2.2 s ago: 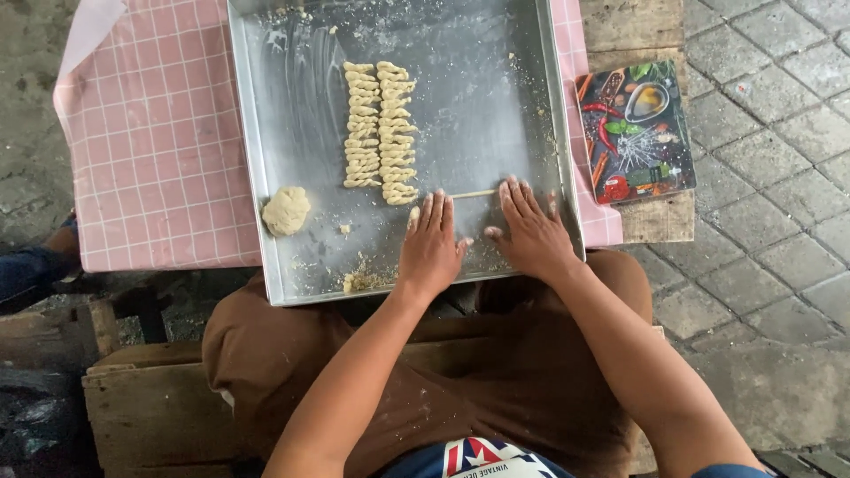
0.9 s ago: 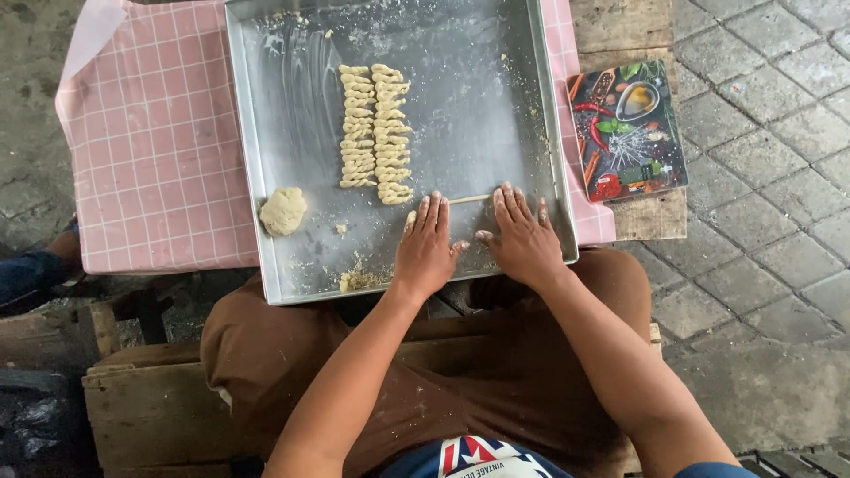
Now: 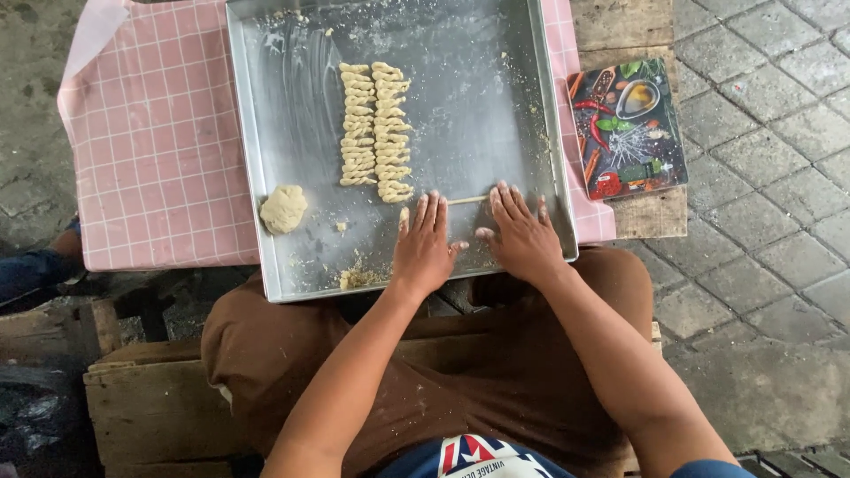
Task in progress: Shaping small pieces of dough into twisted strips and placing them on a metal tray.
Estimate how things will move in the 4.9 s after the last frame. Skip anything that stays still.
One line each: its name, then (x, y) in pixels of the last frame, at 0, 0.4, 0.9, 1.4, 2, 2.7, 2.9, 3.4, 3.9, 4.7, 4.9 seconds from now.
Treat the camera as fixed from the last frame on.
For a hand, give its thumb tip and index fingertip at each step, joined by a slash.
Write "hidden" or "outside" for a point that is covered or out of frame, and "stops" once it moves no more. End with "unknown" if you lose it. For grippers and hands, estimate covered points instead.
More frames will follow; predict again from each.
thin dough strip: (466, 200) (468, 204) (472, 201) (475, 201) (475, 194) (473, 183) (472, 182) (474, 184) (474, 186) stops
left hand: (468, 244)/(443, 201) (467, 248)/(440, 203) (475, 250)/(443, 208) (479, 244)/(448, 202) (481, 240)/(456, 199) (465, 223)/(464, 185) (464, 226)/(462, 187) (466, 218)/(455, 181) (456, 208)/(439, 175) (456, 211)/(454, 216) (472, 220)/(470, 218)
right hand: (476, 231)/(493, 192) (475, 238)/(500, 195) (481, 231)/(506, 191) (479, 237)/(501, 193) (483, 222)/(496, 185) (474, 219)/(481, 183) (477, 208)/(484, 174) (481, 205)/(495, 168) (500, 190)/(512, 161) (491, 207)/(493, 205) (482, 210)/(485, 207)

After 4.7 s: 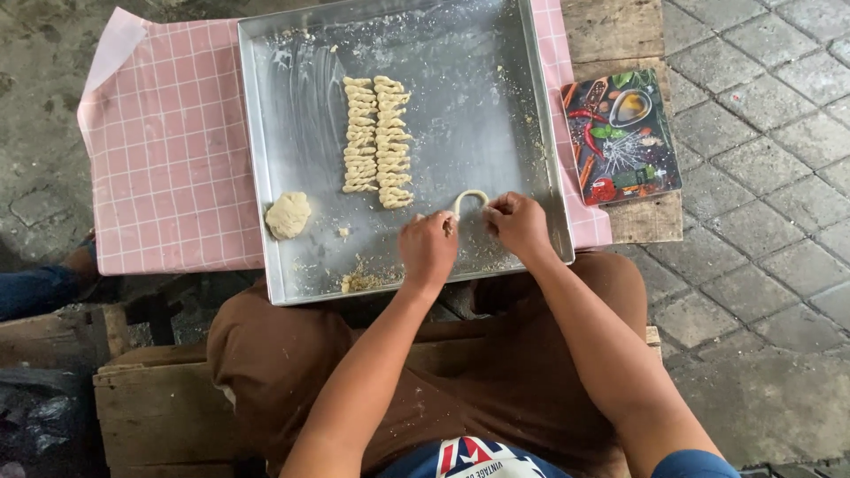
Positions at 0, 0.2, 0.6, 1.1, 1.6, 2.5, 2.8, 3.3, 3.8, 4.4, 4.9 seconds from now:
thin dough strip: (470, 194) (472, 198) (472, 202) (468, 244) (461, 308) (440, 309) (441, 306) (441, 306) (439, 308) (442, 304) (442, 301)
left hand: (453, 217)/(452, 222) (468, 226)/(467, 224) (468, 231)/(471, 226) (467, 249)/(467, 234) (451, 312)/(448, 303) (432, 320)/(432, 303) (430, 315)/(428, 299) (431, 314)/(431, 300) (430, 313)/(430, 297) (426, 307)/(428, 298) (423, 303)/(424, 296)
right hand: (488, 213)/(490, 211) (479, 217)/(482, 214) (475, 221)/(477, 214) (487, 251)/(481, 248) (479, 304)/(474, 298) (455, 302)/(456, 296) (452, 307)/(455, 298) (457, 298)/(457, 294) (457, 297)/(457, 297) (455, 301)/(460, 294) (462, 295)/(462, 290)

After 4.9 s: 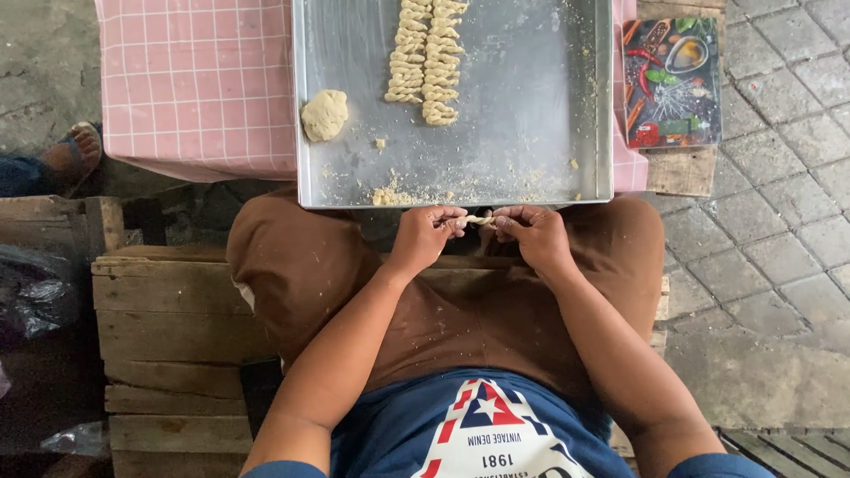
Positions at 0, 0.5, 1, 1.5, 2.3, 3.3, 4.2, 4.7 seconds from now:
thin dough strip: (478, 220) (418, 120) (402, 104) stops
large dough lump: (324, 114) (324, 114) (324, 114) (324, 114) (334, 106) (464, 246) (478, 242) (446, 257)
left hand: (461, 219)/(461, 213) (402, 119)/(404, 114) (386, 106)/(385, 105) (389, 107)/(386, 106) (348, 122)/(327, 87) (434, 188)/(454, 226) (474, 226)/(483, 203) (448, 199)/(457, 214)
right hand: (497, 218)/(497, 214) (440, 126)/(441, 122) (419, 103)/(426, 109) (416, 105)/(426, 111) (467, 222)/(468, 201) (452, 263)/(458, 219) (478, 224)/(504, 177) (426, 284)/(426, 233)

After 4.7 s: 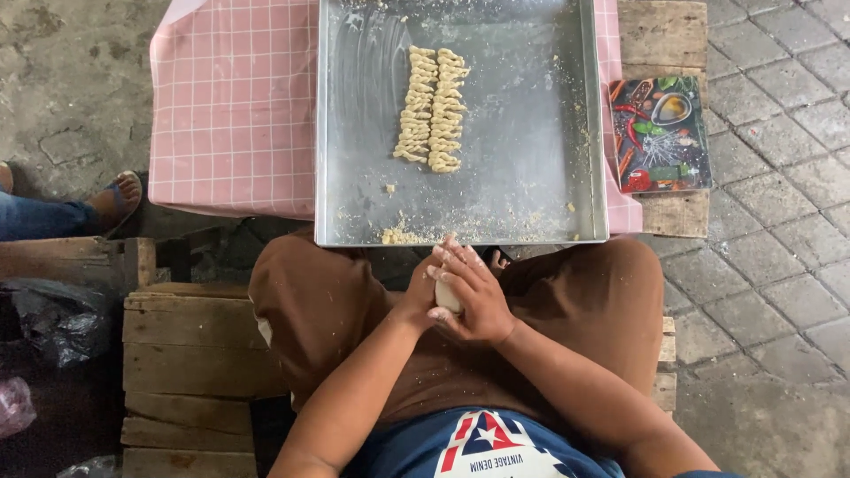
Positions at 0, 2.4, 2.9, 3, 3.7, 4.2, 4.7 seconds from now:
large dough lump: (448, 293) (453, 270) (451, 262) (453, 262) (417, 238) (348, 183) (342, 177)
small dough piece: hidden hidden hidden hidden (470, 301) (465, 279) (475, 262)
left hand: (450, 240)/(458, 253) (459, 242)/(465, 254) (470, 267)/(457, 259) (466, 271)/(457, 264) (429, 242)/(419, 230) (364, 202)/(329, 159) (372, 187)/(340, 164)
right hand: (427, 318)/(427, 270) (497, 250)/(484, 211) (471, 257)/(473, 242) (456, 271)/(463, 255) (462, 299)/(462, 289) (470, 280)/(467, 272) (479, 258)/(474, 247)

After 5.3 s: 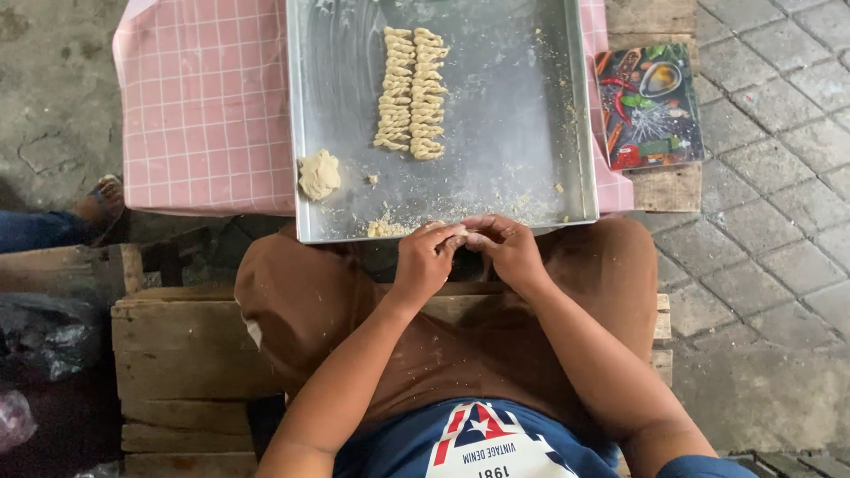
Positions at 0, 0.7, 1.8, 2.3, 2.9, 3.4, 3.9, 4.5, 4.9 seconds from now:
small dough piece: (462, 236) (444, 222) (449, 225) (451, 225) (455, 231) (454, 230) (453, 231) (449, 232) (456, 245)
left hand: (467, 237)/(466, 228) (439, 224)/(437, 217) (441, 227)/(440, 220) (445, 228)/(443, 222) (452, 230)/(449, 227) (454, 234)/(448, 229) (451, 235)/(447, 229) (449, 228)/(451, 240) (453, 239)/(458, 255)
right hand: (467, 236)/(467, 222) (607, 166)/(637, 156) (601, 158)/(651, 147) (654, 150)/(691, 142) (534, 189)/(548, 161) (687, 140)/(700, 145) (693, 132)/(696, 144) (465, 252)/(474, 225) (465, 255)/(467, 244)

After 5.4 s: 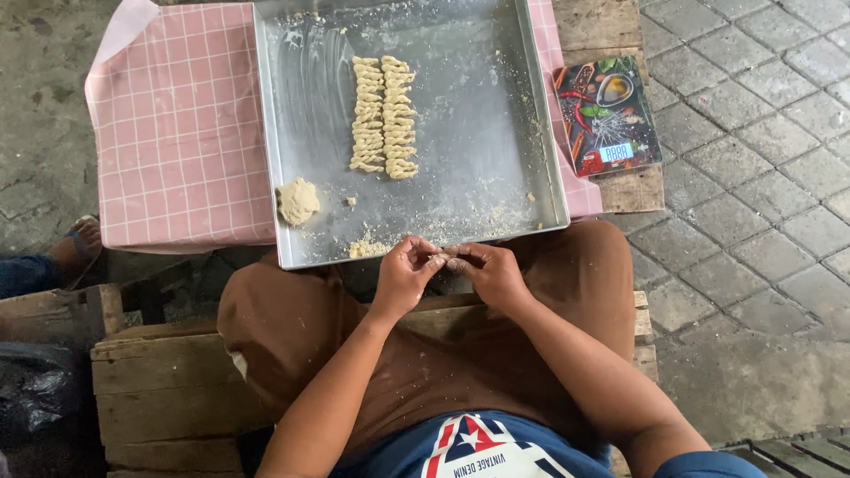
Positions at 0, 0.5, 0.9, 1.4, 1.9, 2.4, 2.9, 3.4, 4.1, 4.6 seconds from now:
small dough piece: (442, 255) (448, 256) (459, 262) (606, 139) (603, 134) stops
left hand: (441, 261)/(432, 253) (445, 261)/(444, 251) (435, 248)/(435, 242) (407, 236)/(404, 229) (411, 234)/(407, 229) (445, 255)/(439, 252) (443, 261)/(444, 241) (441, 255)/(443, 246) (301, 188)/(300, 183) (452, 248)/(455, 234)
right hand: (449, 259)/(449, 251) (452, 258)/(452, 253) (454, 260)/(457, 257) (607, 145)/(601, 140) (587, 142)/(585, 144) (439, 273)/(441, 262) (448, 253)/(444, 255) (450, 251)/(446, 248) (495, 213)/(492, 213) (455, 245)/(457, 238)

